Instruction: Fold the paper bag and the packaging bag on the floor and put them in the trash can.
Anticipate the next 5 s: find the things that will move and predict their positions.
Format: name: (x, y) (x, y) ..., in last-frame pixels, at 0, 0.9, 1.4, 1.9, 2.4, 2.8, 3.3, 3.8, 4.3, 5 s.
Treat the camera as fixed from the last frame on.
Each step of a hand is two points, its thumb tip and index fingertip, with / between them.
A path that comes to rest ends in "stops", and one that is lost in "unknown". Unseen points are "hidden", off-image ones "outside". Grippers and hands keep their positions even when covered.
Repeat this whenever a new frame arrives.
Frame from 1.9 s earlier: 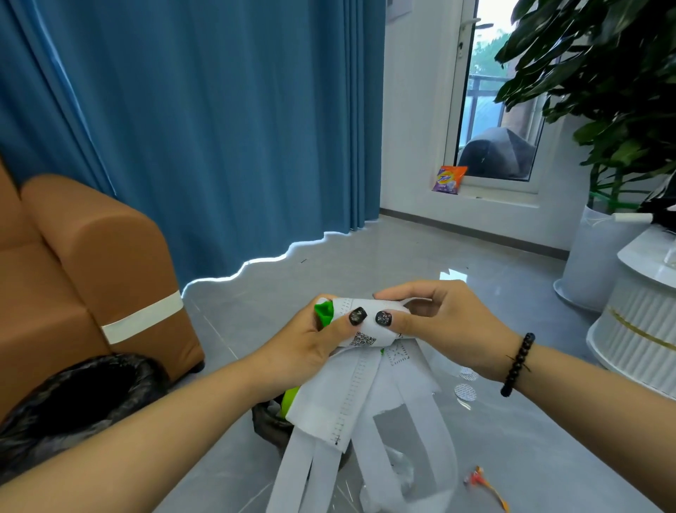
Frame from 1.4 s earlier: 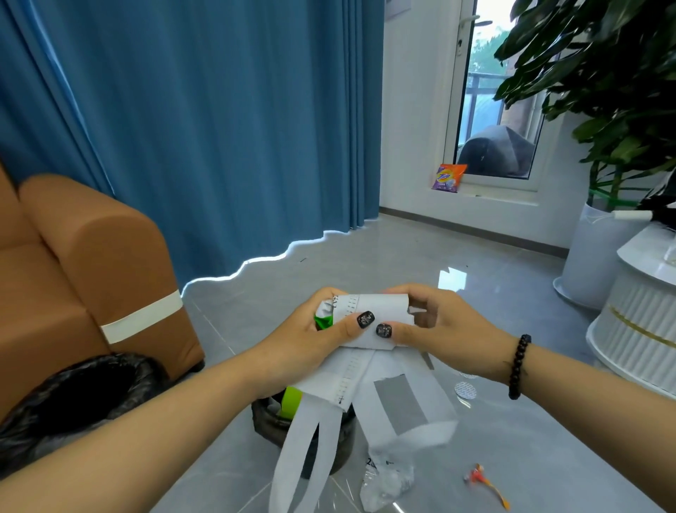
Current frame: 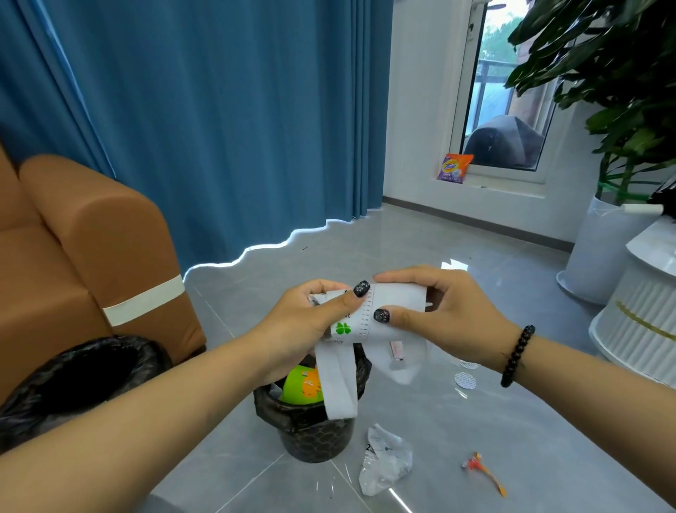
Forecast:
white paper bag with handles: (370, 317) (334, 295) (305, 321) (304, 354) (302, 344) (295, 350) (295, 350) (295, 350) hidden hidden
white printed plastic packaging bag: (384, 460) (384, 460) (384, 460) (384, 460) (384, 460) (384, 460) (399, 459) (413, 429) (386, 305) (350, 347)
trash can with black liner and green trash: (314, 402) (314, 402) (309, 372) (312, 373) stops
left hand: (361, 295)/(355, 298) (321, 296)/(324, 288) (305, 326)/(295, 309) (303, 358)/(289, 349) (308, 345)/(289, 334) (370, 401)/(372, 393) (385, 453)/(392, 435) (394, 400)/(389, 391) (352, 335)/(355, 335) (346, 340)/(343, 288)
right hand: (381, 314)/(375, 278) (348, 294)/(345, 283) (354, 351)/(360, 337) (356, 367)/(362, 357) (363, 362)/(372, 360) (434, 416)/(433, 414) (451, 446)/(449, 442) (429, 401)/(440, 389) (397, 305)/(413, 257) (371, 309)/(364, 284)

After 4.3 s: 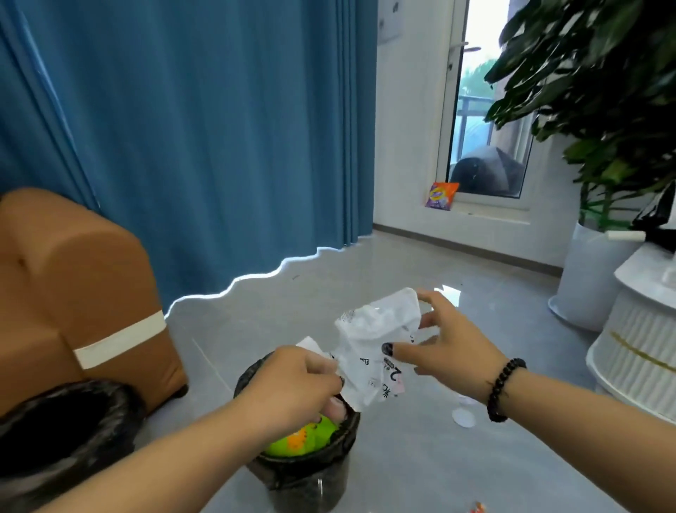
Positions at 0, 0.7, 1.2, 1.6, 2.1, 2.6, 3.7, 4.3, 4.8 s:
white printed plastic packaging bag: (372, 347) (326, 403) (315, 418) (319, 431) (319, 425) (323, 425) (321, 397) (328, 389) (321, 388)
left hand: (335, 383)/(339, 383) (325, 395)/(323, 333) (316, 398)/(310, 382) (327, 397)/(332, 380) (324, 390)/(328, 373) (327, 362)/(337, 379) (330, 376)/(325, 375) (332, 374)/(342, 369) (326, 369)/(327, 362)
right hand: (383, 348)/(399, 294) (353, 357)/(345, 330) (353, 366)/(339, 315) (363, 359)/(343, 355) (349, 376)/(340, 363) (355, 359)/(347, 363) (356, 376)/(346, 370) (357, 370)/(356, 362) (351, 371)/(354, 367)

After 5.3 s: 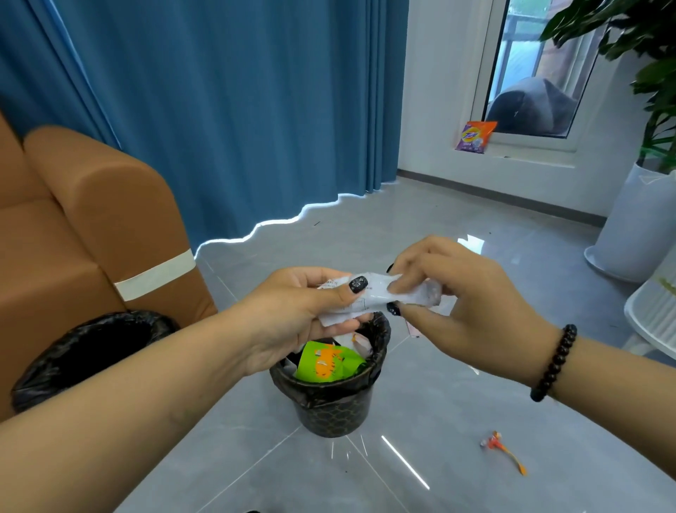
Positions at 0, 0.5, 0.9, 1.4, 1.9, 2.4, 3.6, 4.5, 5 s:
white printed plastic packaging bag: (375, 294) (351, 274) (325, 310) (297, 353) (296, 380) (334, 300) stops
small orange wrapper scrap: (500, 446) (500, 446) (500, 446) (500, 446) (500, 446) (500, 446) (469, 436) (418, 367) (364, 343)
trash can with black liner and green trash: (331, 376) (331, 376) (331, 376) (308, 331) (317, 342) (333, 358) stops
left hand: (361, 287)/(368, 289) (338, 279)/(336, 261) (305, 320)/(300, 300) (278, 367)/(274, 362) (280, 366)/(276, 361) (276, 361)/(258, 344) (373, 390)/(402, 377) (419, 374)/(420, 350) (361, 347)/(367, 339)
right hand: (396, 303)/(395, 293) (358, 261)/(354, 261) (336, 302)/(332, 295) (293, 343)/(296, 327) (296, 365)/(293, 360) (339, 335)/(330, 339) (481, 433)/(481, 434) (424, 351)/(423, 348) (422, 346)/(416, 333)

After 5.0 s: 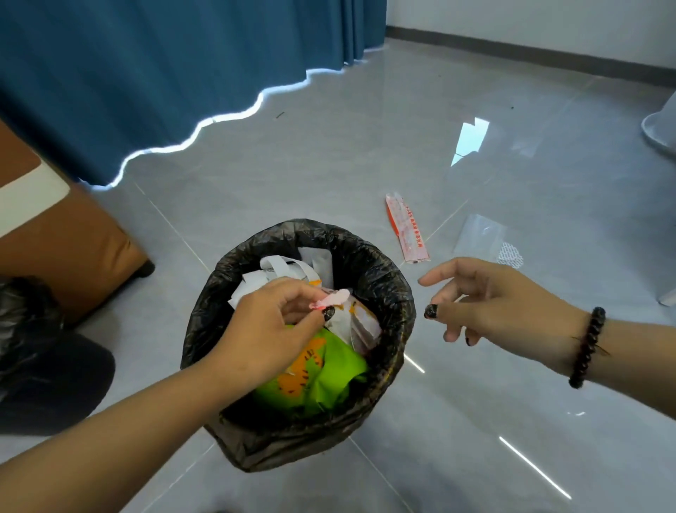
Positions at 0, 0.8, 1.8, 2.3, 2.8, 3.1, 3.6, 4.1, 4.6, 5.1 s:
clear zip bag: (481, 238) (481, 238) (481, 238) (476, 231) (431, 265) (421, 276) (421, 276) (433, 392) (398, 441) (378, 404)
long red and white wrapper: (406, 227) (406, 227) (406, 227) (406, 227) (406, 227) (401, 216) (412, 282) (417, 310) stops
trash can with black liner and green trash: (299, 341) (308, 277) (308, 225) (301, 219) (292, 216) (293, 213) (306, 216) (324, 260) (317, 271) (317, 271)
left hand: (322, 315)/(330, 303) (372, 339)/(387, 313) (371, 268)/(379, 250) (362, 261)/(368, 248) (355, 252)/(360, 239) (357, 250)/(361, 240) (353, 271)/(366, 257) (306, 330)/(315, 330) (347, 388)/(347, 356) (311, 377)/(326, 364)
right hand: (431, 311)/(419, 288) (503, 311)/(504, 299) (455, 284)/(469, 253) (464, 269)/(479, 239) (429, 320)/(436, 287) (391, 275)/(401, 247) (435, 399)/(419, 345) (453, 397)/(459, 393) (416, 387)/(412, 387) (447, 379)/(395, 363)

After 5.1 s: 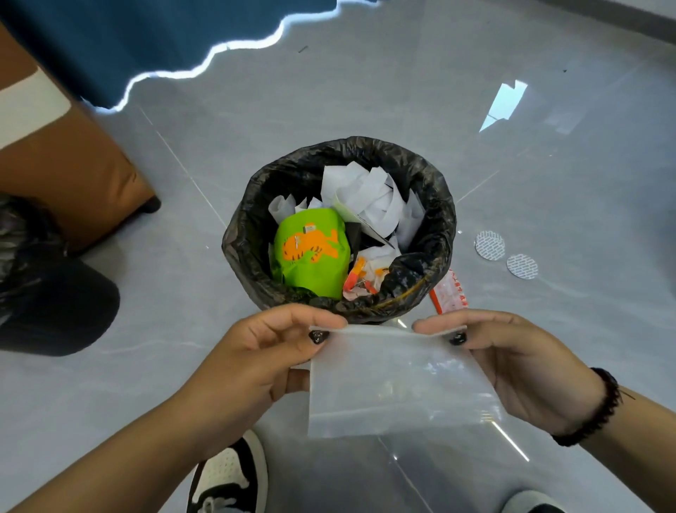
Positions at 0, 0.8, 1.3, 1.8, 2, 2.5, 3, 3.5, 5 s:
clear zip bag: (399, 381) (397, 379) (386, 357) (389, 358) (389, 357) (397, 344) (419, 228) (368, 251) (379, 234)
long red and white wrapper: (449, 294) (449, 294) (449, 294) (449, 294) (449, 294) (449, 294) (449, 294) (449, 294) (470, 300)
trash can with black liner and green trash: (340, 231) (340, 231) (340, 231) (340, 231) (340, 231) (340, 231) (340, 231) (341, 231) (333, 208)
left hand: (329, 344)/(346, 333) (341, 357)/(366, 354) (345, 350)/(365, 339) (365, 353)/(359, 330) (352, 351)/(359, 344) (367, 375)/(347, 356) (356, 321)/(358, 279) (340, 319)/(351, 309) (326, 288)/(336, 271)
right hand: (485, 368)/(419, 340) (434, 363)/(415, 357) (430, 354)/(411, 347) (410, 347)/(414, 347) (418, 354)/(423, 352) (422, 351)/(420, 354) (440, 216)/(451, 188) (377, 243)/(367, 250) (465, 358)/(455, 332)

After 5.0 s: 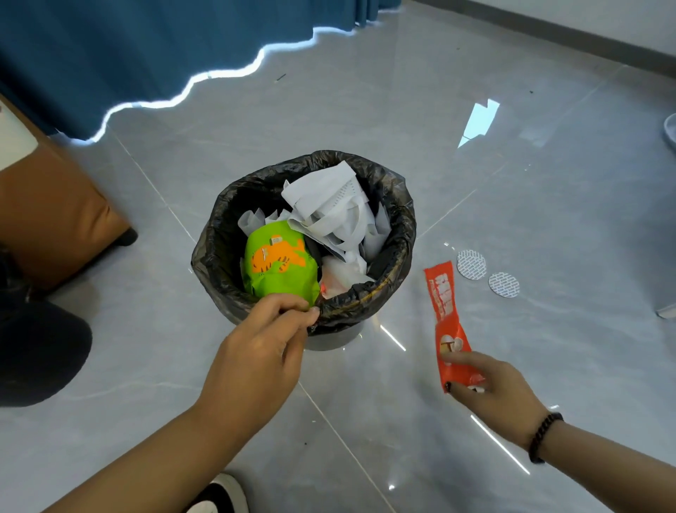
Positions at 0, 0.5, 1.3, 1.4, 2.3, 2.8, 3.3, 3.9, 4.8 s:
long red and white wrapper: (450, 330) (378, 424) (380, 444) (381, 440) (372, 430) (375, 409) (359, 327) (333, 275) (350, 271)
left hand: (301, 327)/(312, 308) (364, 411)/(368, 398) (368, 419)/(374, 388) (368, 413)/(375, 394) (356, 391)/(348, 369) (347, 383)/(370, 386) (322, 339)/(321, 307) (304, 328)/(313, 310) (321, 337)/(330, 316)
right hand: (451, 388)/(439, 361) outside/(371, 479) (386, 421)/(383, 401) (397, 407)/(393, 410) (385, 431)/(376, 409) (403, 384)/(379, 389) (379, 323)/(374, 296) (345, 251)/(346, 260) (494, 301)/(489, 293)

